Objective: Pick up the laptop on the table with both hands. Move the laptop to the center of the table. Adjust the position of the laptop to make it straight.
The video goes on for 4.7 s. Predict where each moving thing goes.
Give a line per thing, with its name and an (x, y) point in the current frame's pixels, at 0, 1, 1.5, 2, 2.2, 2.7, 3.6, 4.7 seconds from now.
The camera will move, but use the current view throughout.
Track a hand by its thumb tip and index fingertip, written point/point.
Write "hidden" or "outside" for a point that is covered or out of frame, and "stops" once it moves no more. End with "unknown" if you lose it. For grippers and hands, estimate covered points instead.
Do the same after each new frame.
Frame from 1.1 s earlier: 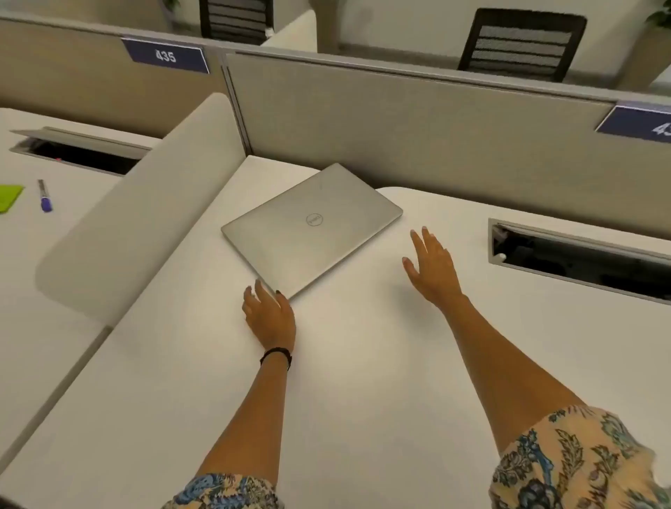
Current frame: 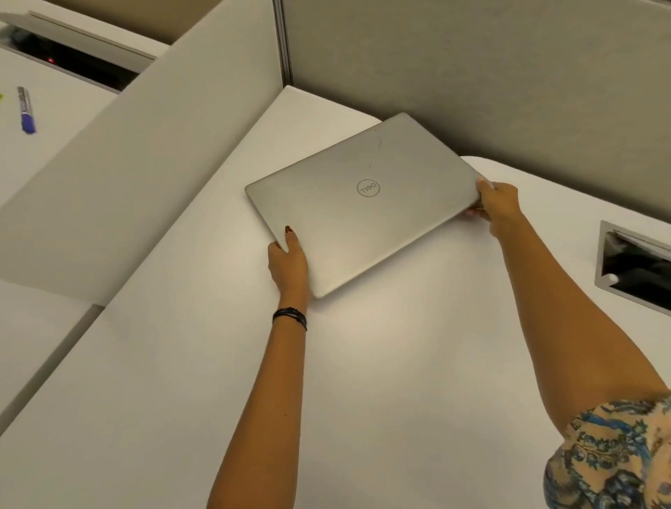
silver Dell laptop: (366, 195) (506, 405) outside outside outside outside outside outside
left hand: (288, 227)/(291, 239) (379, 371)/(369, 353) (471, 487)/(459, 474) outside (464, 491)/outside (462, 481)/outside (460, 483)/(439, 482) (462, 471)/(425, 475)
right hand: (478, 181)/(476, 190) (646, 460)/(619, 468) outside outside outside outside outside outside

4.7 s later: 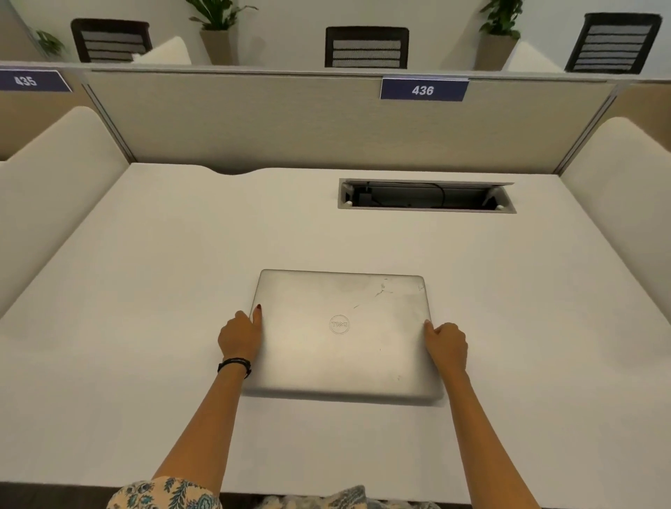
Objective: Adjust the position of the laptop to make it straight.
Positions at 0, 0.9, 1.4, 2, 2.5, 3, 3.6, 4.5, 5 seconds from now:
silver Dell laptop: (341, 331) (338, 331) (341, 324) (338, 302) (336, 301) (334, 300) (335, 304) stops
left hand: (257, 308)/(248, 329) (251, 321)/(242, 346) (256, 319)/(252, 343) (261, 301)/(253, 322) (266, 298)/(247, 317) (262, 293)/(250, 313) (262, 295)/(246, 317) (261, 297)/(240, 320) (263, 284)/(249, 277)
right hand: (430, 322)/(436, 342) (445, 343)/(439, 372) (433, 324)/(439, 351) (422, 295)/(425, 317) (418, 294)/(424, 315) (418, 300)/(425, 321) (420, 308)/(428, 306) (419, 308)/(425, 318) (420, 286)/(413, 252)

